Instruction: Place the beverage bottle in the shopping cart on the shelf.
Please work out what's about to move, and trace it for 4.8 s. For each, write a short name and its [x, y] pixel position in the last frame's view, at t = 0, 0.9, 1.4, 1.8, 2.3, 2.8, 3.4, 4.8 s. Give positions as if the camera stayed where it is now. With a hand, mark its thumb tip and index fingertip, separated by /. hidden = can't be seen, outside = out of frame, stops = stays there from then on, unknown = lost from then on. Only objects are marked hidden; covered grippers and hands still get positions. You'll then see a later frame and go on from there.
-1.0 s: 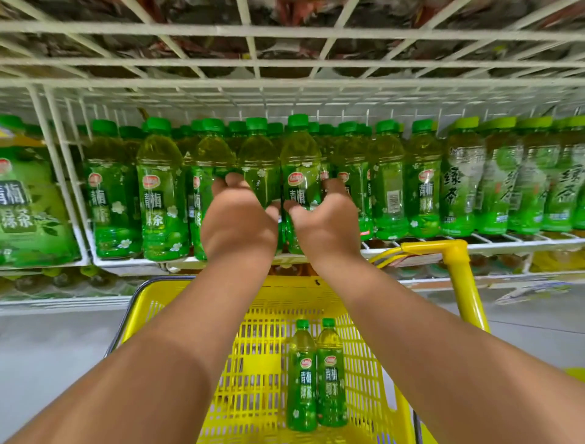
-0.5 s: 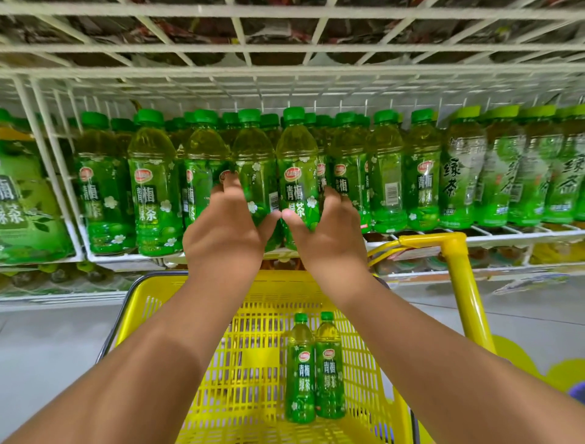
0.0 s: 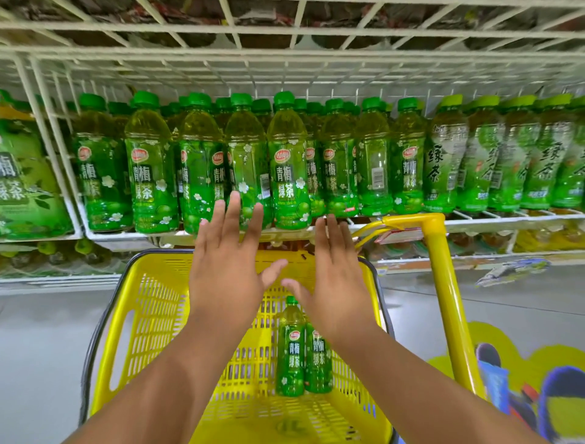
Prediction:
green plum tea bottle: [292, 348] [292, 348] [291, 346] [278, 345] [276, 323] [311, 260] [329, 146] [331, 162]
green plum tea bottle: [318, 348] [318, 348] [316, 343] [308, 346] [319, 324] [353, 290] [379, 145] [369, 161]
left hand: [283, 259]/[253, 207] [290, 357]/[271, 314] [299, 362]/[278, 335] [291, 348]/[274, 346] [292, 328]/[272, 317] [331, 273]/[301, 253] [353, 158]/[315, 161] [339, 194]/[309, 141]
right hand: [283, 278]/[324, 220] [297, 353]/[323, 304] [308, 341]/[308, 341] [299, 350]/[304, 355] [306, 327]/[323, 319] [336, 296]/[348, 280] [357, 149]/[379, 150] [355, 187]/[396, 152]

